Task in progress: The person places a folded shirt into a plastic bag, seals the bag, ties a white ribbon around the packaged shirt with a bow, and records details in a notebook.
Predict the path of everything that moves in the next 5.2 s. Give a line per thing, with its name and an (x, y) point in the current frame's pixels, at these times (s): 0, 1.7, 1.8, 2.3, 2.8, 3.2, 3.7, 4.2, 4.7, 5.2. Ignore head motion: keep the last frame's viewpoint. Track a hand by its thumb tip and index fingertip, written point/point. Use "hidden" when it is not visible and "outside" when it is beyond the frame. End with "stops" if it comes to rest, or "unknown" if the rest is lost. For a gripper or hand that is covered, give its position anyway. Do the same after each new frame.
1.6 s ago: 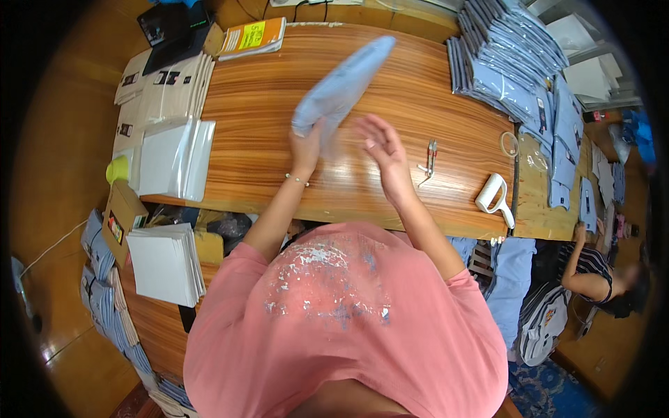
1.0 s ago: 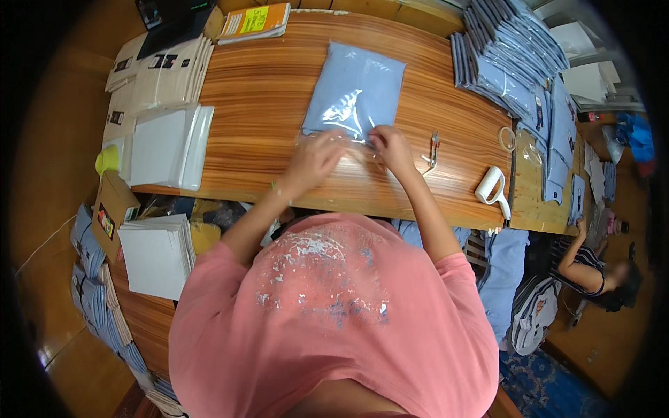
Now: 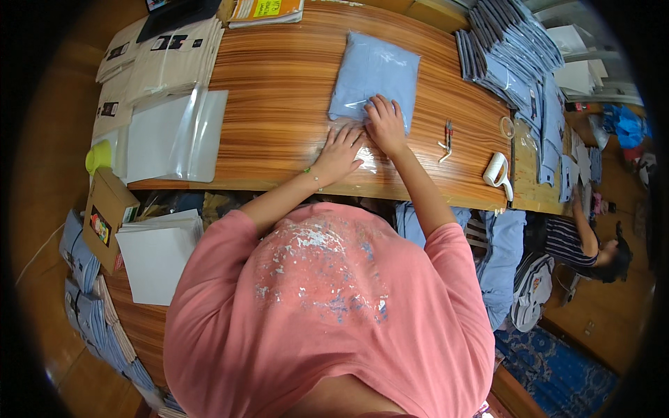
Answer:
left hand: (361, 162)/(362, 136) (319, 139)/(326, 135) (318, 138)/(324, 134) (317, 139)/(324, 136) (312, 139)/(325, 137) (315, 129)/(320, 125) (316, 134)/(318, 127) (321, 93)/(321, 97) (324, 86)/(319, 95) (326, 92)/(321, 89)
right hand: (369, 119)/(367, 107) (319, 153)/(321, 146) (316, 151)/(318, 146) (316, 153)/(316, 150) (419, 269)/(421, 264) (410, 156)/(408, 149) (396, 153)/(395, 148) (406, 114)/(403, 113) (404, 106)/(401, 109) (400, 106)/(401, 107)

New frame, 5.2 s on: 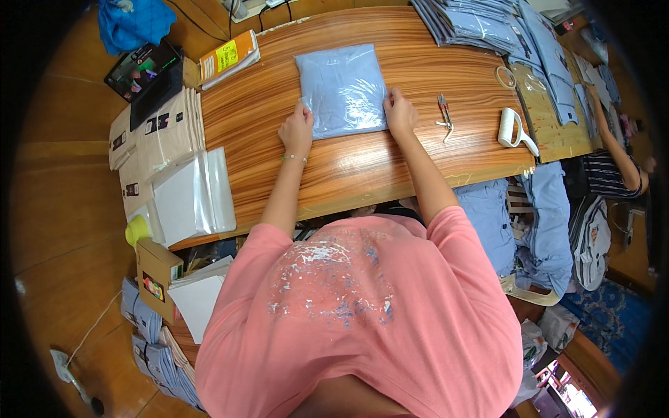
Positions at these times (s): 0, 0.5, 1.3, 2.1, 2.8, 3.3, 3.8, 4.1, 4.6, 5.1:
folded blue shirt in clear bag: (342, 92) (347, 90) (345, 107) (343, 102) (344, 104) (344, 102) (343, 111) (343, 111) (344, 112) (348, 102)
small metal thread snips: (444, 110) (444, 110) (444, 110) (444, 110) (444, 110) (444, 110) (444, 110) (444, 110) (444, 114) (465, 116)
left hand: (311, 114)/(305, 113) (309, 124)/(292, 103) (293, 61)/(289, 60) (325, 75)/(326, 67) (337, 75)/(336, 68) (320, 69)/(314, 62) (331, 87)/(321, 75) (331, 84)/(321, 72) (326, 83)/(316, 71) (556, 95)/(563, 73)
right hand: (387, 100)/(389, 100) (394, 109)/(399, 94) (356, 50)/(355, 47) (331, 77)/(333, 67) (339, 80)/(339, 72) (351, 62)/(352, 50) (337, 84)/(341, 67) (336, 83)/(340, 66) (402, 108)/(416, 89) (471, 102)/(481, 88)

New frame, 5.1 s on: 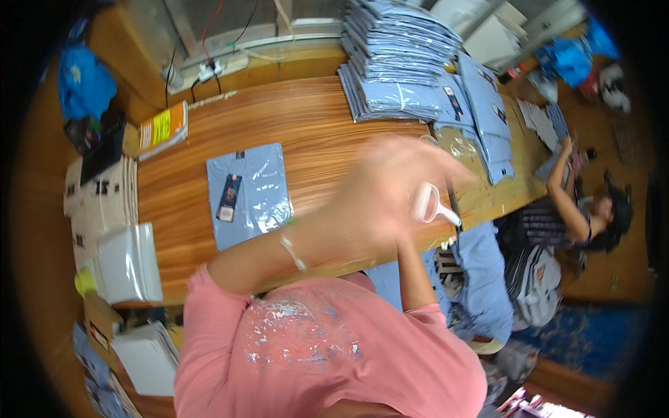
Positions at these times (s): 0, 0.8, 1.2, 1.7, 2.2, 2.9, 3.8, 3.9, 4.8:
small metal thread snips: (365, 195) (400, 192) stops
tall stack of bagged blue shirts: (401, 42) (386, 32) (405, 28) (397, 26) (398, 18) (396, 18) (387, 28) (386, 28) (391, 34)
ribbon-tied bundle of blue shirts: (400, 98) (400, 98) (400, 98) (400, 98) (400, 98) (373, 80) (384, 91) stops
left hand: (424, 199)/(440, 166) (354, 165)/(354, 157) (349, 182)/(350, 175) (348, 180)/(350, 176) (370, 128)/(366, 120) (402, 85)/(386, 99) (368, 147)/(351, 129) (357, 170)/(342, 152) (343, 205)/(342, 189)
right hand: (371, 179)/(383, 161) (390, 74)/(379, 65) (399, 57)/(385, 46) (397, 56)/(385, 46) (405, 57)/(395, 45) (402, 57)/(392, 46) (398, 73)/(394, 64) (393, 69)/(394, 61) (392, 60)/(395, 54)

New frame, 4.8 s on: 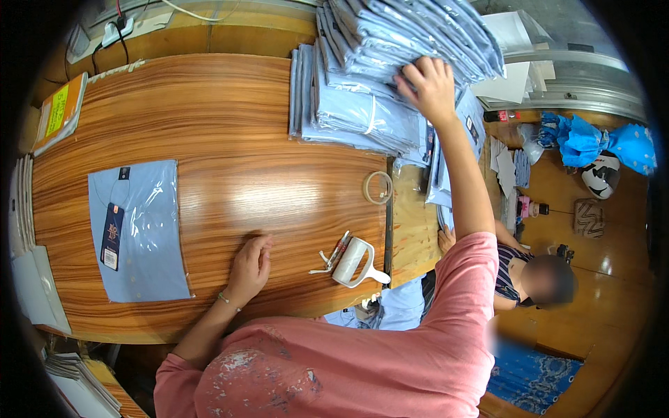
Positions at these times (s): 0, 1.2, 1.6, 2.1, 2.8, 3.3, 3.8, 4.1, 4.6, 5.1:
tall stack of bagged blue shirts: (413, 40) (411, 46) (423, 38) (415, 32) (422, 37) (428, 29) (427, 30) (426, 31) (423, 19) (421, 21)
folded blue shirt in clear bag: (355, 79) (355, 79) (355, 79) (355, 79) (355, 79) (361, 77) (202, 82) (149, 98) stops
ribbon-tied bundle of blue shirts: (368, 115) (368, 115) (368, 115) (368, 115) (368, 115) (365, 124) (244, 133) (197, 146) stops
ribbon-tied bundle of blue shirts: (307, 104) (307, 104) (307, 104) (307, 104) (307, 104) (307, 104) (307, 104) (307, 104) (346, 100) (337, 168)
left hand: (264, 254)/(267, 235) (264, 253)/(265, 236) (261, 254)/(263, 237) (255, 254)/(257, 239) (361, 120)/(395, 97) (362, 110)/(397, 107) (175, 141)/(218, 112) (169, 169)/(193, 131) (353, 143)/(350, 142) (347, 208)/(342, 201)
right hand: (399, 78)/(408, 73) (386, 87)/(370, 71) (406, 70)/(392, 45) (415, 60)/(400, 21) (411, 58)/(396, 23) (405, 57)/(392, 26) unknown

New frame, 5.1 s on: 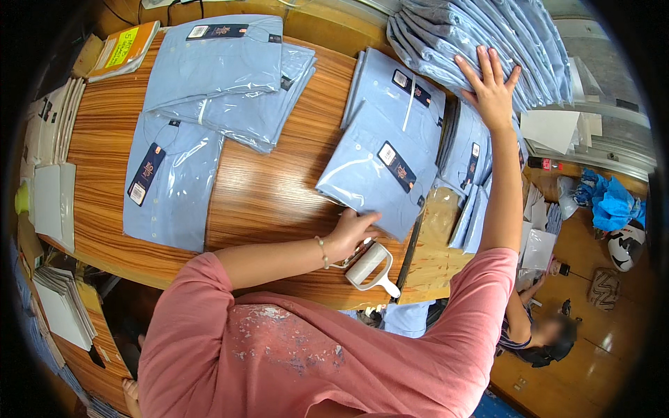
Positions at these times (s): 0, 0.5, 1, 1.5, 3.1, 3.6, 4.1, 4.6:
tall stack of bagged blue shirts: (483, 50) (480, 51) (476, 46) (474, 53) (480, 54) (473, 51) (471, 60) (458, 75)
ribbon-tied bundle of blue shirts: (378, 172) (378, 177) (398, 101) (399, 102) (401, 134) stops
left hand: (378, 212)/(375, 205) (384, 213)/(385, 208) (418, 167)/(392, 163) (407, 121)/(394, 125) (467, 63)/(451, 78) outside/(402, 24) outside/(424, 35) (403, 31)/(388, 40)

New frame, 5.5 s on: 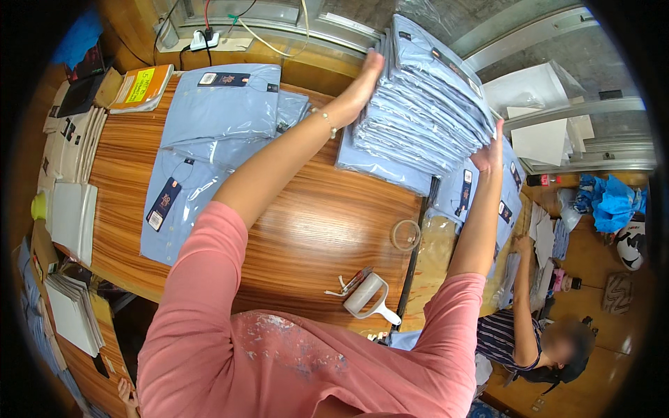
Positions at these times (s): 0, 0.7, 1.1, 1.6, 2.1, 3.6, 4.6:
folded blue shirt in clear bag: (180, 205) (180, 205) (180, 205) (180, 205) (174, 230) (129, 185) (152, 136)
ribbon-tied bundle of blue shirts: (232, 152) (232, 152) (232, 152) (232, 152) (232, 152) (218, 283) (220, 283)
left hand: (386, 62)/(378, 58) (365, 127)/(348, 119) (363, 177)/(344, 139) (360, 165)/(345, 123) (222, 235)/(215, 207) (140, 164)/(124, 139) (193, 167)/(211, 145)
right hand: (499, 119)/(471, 111) (477, 143)/(455, 135) (410, 186)/(397, 190) (411, 169)/(392, 169) (253, 221)/(255, 210) (258, 294)/(271, 284) (261, 295)/(267, 283)

